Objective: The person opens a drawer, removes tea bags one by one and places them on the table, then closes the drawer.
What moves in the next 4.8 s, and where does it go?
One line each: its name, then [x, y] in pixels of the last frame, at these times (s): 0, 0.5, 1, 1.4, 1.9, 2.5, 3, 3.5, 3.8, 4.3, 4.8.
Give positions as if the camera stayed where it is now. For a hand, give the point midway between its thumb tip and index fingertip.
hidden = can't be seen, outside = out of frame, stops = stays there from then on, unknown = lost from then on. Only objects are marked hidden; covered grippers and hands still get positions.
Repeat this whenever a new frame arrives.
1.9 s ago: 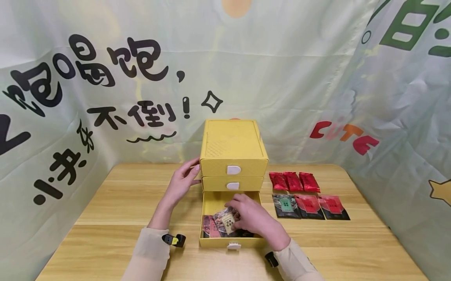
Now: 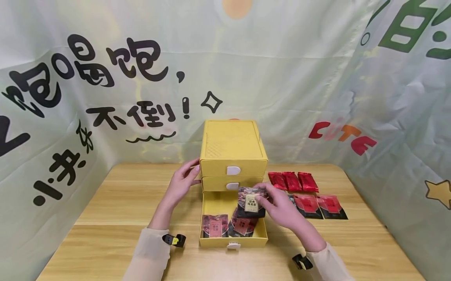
dark tea bag with cream label: [252, 203] [274, 210] [291, 221] [296, 233] [296, 239] [295, 241] stops
right hand: [258, 195] [280, 196] [294, 204] [297, 215] [297, 222] [296, 224] [297, 224] [296, 225] [296, 219] [278, 207] [255, 207]

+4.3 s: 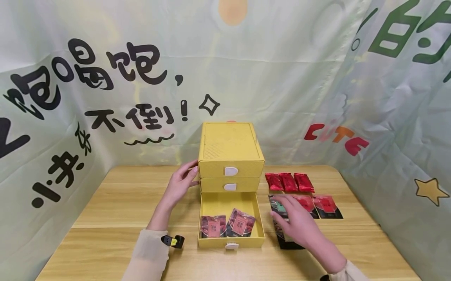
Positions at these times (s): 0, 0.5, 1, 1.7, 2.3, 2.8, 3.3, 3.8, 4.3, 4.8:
dark tea bag with pink label: [240, 224] [240, 224] [240, 224] [237, 224] [237, 223] [238, 222] [240, 221] [240, 217] [249, 211] [267, 209]
right hand: [275, 206] [252, 207] [240, 215] [242, 224] [240, 220] [238, 217] [240, 217] [245, 213] [255, 207] [275, 205]

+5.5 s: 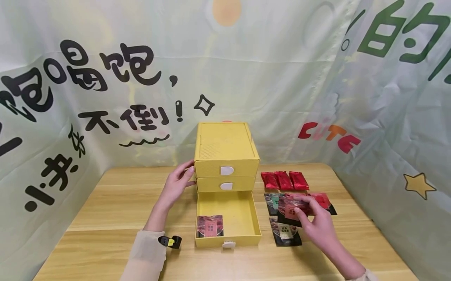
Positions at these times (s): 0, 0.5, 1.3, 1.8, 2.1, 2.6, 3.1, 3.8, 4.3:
dark tea bag with pink label: [292, 211] [307, 219] [311, 228] stops
right hand: [300, 205] [311, 211] [313, 220] [312, 220] [312, 221] [312, 222] [312, 221] [309, 209] [286, 200]

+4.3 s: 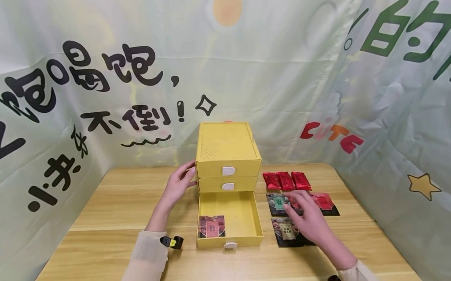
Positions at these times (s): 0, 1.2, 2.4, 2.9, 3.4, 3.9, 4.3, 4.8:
dark tea bag with pink label: [212, 227] [212, 227] [210, 227] [210, 226] [213, 225] [218, 222] [223, 220] [235, 215]
right hand: [288, 201] [230, 221] [214, 230] [214, 226] [216, 221] [222, 218] [228, 213] [241, 206]

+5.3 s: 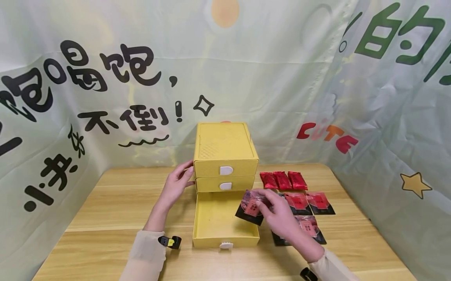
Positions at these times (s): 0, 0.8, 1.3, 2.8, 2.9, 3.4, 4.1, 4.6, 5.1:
dark tea bag with pink label: [252, 208] [292, 208] [316, 213] [333, 228] stops
right hand: [258, 198] [295, 198] [317, 202] [333, 219] [333, 219] [332, 219] [334, 219] [314, 204] [275, 202]

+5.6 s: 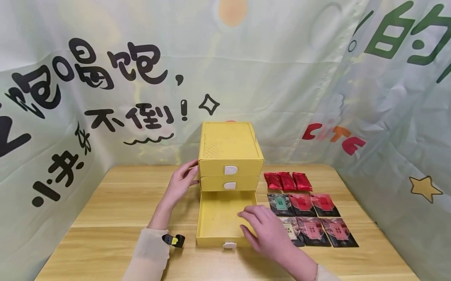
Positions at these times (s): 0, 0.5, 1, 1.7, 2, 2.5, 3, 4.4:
yellow drawer with white handle: [229, 221] [229, 221] [229, 221] [230, 218] [230, 215] [230, 210] [229, 207] [229, 197]
right hand: [243, 220] [228, 240] [229, 249] [232, 246] [234, 241] [233, 234] [234, 231] [234, 215]

